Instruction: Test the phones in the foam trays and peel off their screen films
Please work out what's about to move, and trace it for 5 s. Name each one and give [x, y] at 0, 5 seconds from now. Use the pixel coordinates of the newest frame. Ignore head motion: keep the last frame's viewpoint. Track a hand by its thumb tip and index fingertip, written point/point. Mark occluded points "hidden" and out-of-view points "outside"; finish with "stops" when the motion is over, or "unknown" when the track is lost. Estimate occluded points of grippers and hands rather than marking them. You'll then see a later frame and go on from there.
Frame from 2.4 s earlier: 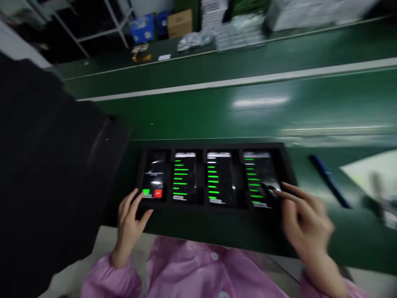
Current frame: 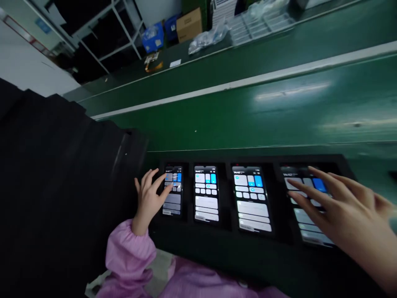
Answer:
left hand: [167, 183]/[166, 175] [133, 188]/[146, 178]
right hand: [294, 198]/[284, 178] outside/[372, 160]

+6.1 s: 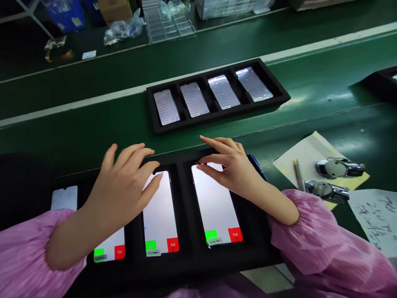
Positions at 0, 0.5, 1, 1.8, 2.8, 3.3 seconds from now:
clear screen film: [215, 204] [213, 225] [194, 232] [202, 157] [213, 195] [213, 195]
clear screen film: [159, 214] [159, 214] [159, 214] [153, 211] [163, 262] [131, 247]
left hand: [158, 174]/[158, 170] [216, 237]/[215, 229] [173, 213]/[185, 223] [140, 179]/[137, 176] outside [90, 232]/[101, 242]
right hand: [197, 163]/[199, 164] [233, 233]/[226, 245] [261, 260]/[234, 252] [226, 154]/[228, 154] unknown

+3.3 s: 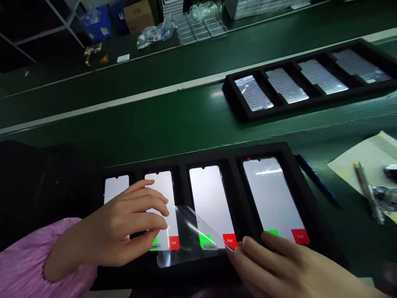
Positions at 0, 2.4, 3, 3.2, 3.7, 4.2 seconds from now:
clear screen film: [189, 238] [210, 204] stops
clear screen film: [163, 207] [151, 228] [164, 176] [165, 183] [165, 178] [166, 177]
clear screen film: [116, 188] [116, 188] [116, 188] [98, 217] [71, 253] [66, 287]
left hand: [151, 218]/[165, 229] [103, 207]/[110, 216] [108, 181]/[110, 178] [110, 181]/[113, 177] [100, 204]/[101, 202] outside

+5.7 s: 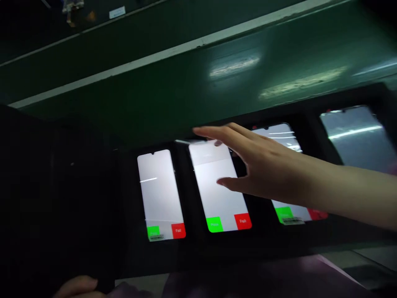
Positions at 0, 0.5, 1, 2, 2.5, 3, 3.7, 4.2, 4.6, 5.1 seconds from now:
black foam tray with four phones: [254, 182] [254, 182] [254, 182] [249, 186] [250, 192] [249, 182] stops
clear screen film: [203, 149] [214, 183] stops
clear screen film: hidden [123, 256] [130, 217] [142, 151] [146, 165] [155, 191] stops

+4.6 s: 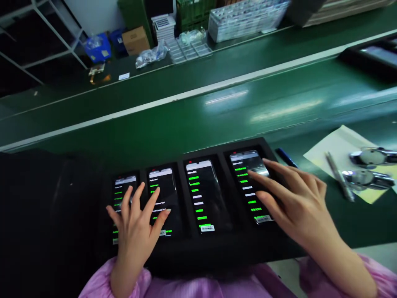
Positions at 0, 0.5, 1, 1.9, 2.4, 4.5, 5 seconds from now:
left hand: [161, 208]/[156, 191] [117, 213]/[115, 199] [160, 229]/[156, 207] [129, 259]/[122, 236] [151, 203]/[148, 188] [122, 247]/[121, 229] unknown
right hand: [259, 188]/[252, 176] [233, 202]/[218, 186] unknown

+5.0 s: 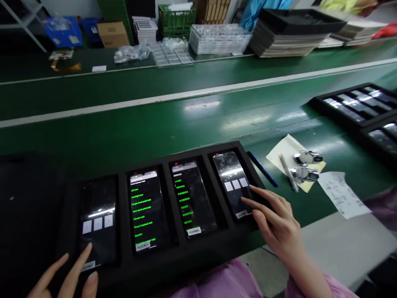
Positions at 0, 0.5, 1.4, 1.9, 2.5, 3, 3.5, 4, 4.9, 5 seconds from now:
right hand: [255, 207]/[242, 199] [254, 198]/[244, 188] unknown

